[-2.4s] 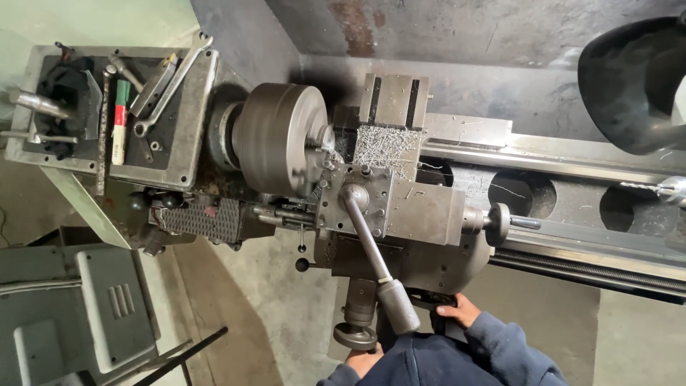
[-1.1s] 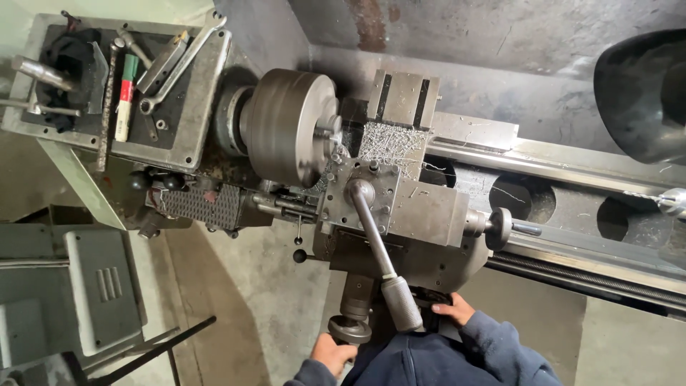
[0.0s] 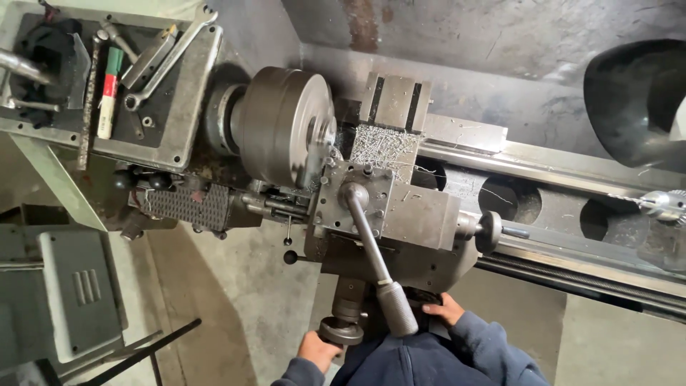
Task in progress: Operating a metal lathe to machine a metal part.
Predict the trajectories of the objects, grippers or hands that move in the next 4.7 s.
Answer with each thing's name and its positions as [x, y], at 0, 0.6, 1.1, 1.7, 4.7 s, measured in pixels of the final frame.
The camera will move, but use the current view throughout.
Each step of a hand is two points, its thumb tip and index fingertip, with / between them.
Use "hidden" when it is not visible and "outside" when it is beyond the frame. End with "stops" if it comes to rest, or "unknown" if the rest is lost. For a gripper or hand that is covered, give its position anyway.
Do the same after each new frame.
small silver cross-slide handwheel: [341, 331] [341, 327] [344, 330] [344, 329] [368, 338]
left hand: [340, 348]/[338, 344] [367, 346]/[364, 347] [376, 348]/[371, 351] [350, 351]/[347, 353] [348, 343]/[355, 331]
right hand: [424, 308]/[416, 291] [421, 304]/[415, 286] [423, 303]/[427, 286] [417, 324]/[412, 315] [389, 331]/[383, 332]

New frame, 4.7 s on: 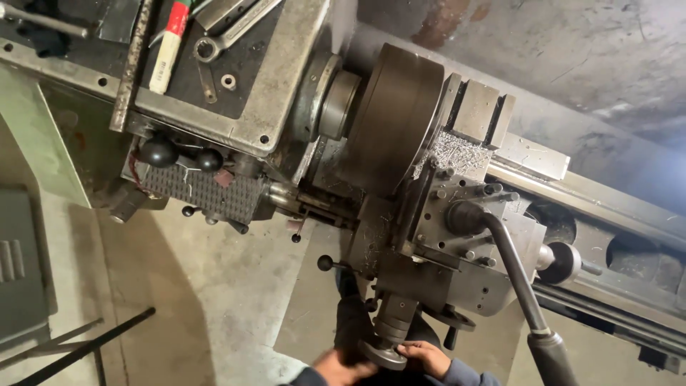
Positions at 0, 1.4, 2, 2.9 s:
left hand: [372, 363]/[372, 347] [377, 354]/[365, 315] [378, 361]/[384, 325] [366, 354]/[373, 323]
right hand: [402, 345]/[390, 345] [400, 347]/[380, 342] [397, 346]/[369, 353] [377, 351]/[348, 353]

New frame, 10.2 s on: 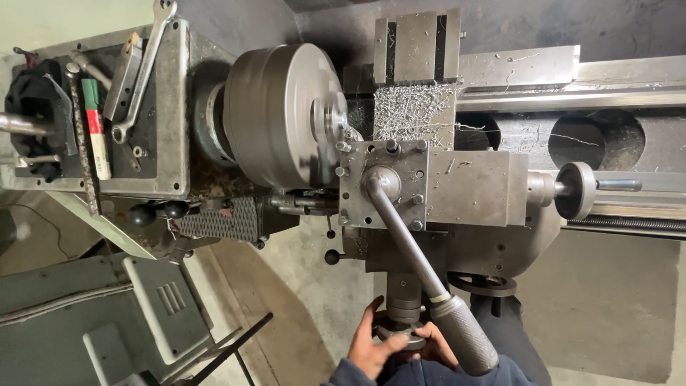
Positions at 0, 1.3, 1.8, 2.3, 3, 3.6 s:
small silver cross-slide handwheel: [401, 337] [401, 340] [403, 337] [404, 338] [435, 343] [425, 342]
left hand: [405, 342]/[381, 296] [413, 350]/[391, 301] [382, 338]/[399, 306] [398, 347]/[412, 316] [433, 348]/[387, 311] [403, 344]/[417, 333]
right hand: [424, 346]/[410, 344] [413, 329]/[399, 339] unknown

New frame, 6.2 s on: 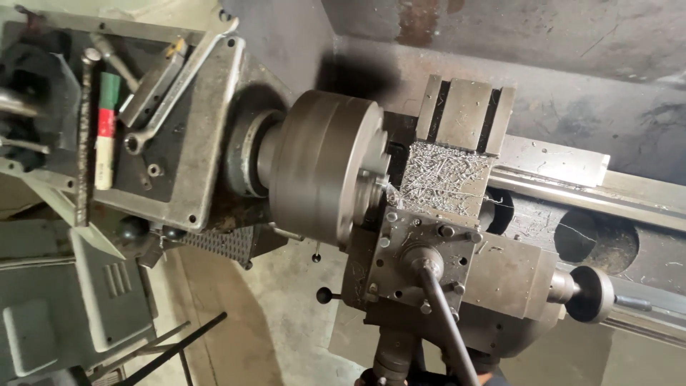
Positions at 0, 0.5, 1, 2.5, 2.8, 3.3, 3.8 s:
dark carriage handwheel: hidden [487, 344] outside hidden hidden hidden hidden
tool post locking lever with knurled grip: [450, 332] [450, 332] hidden outside outside outside outside

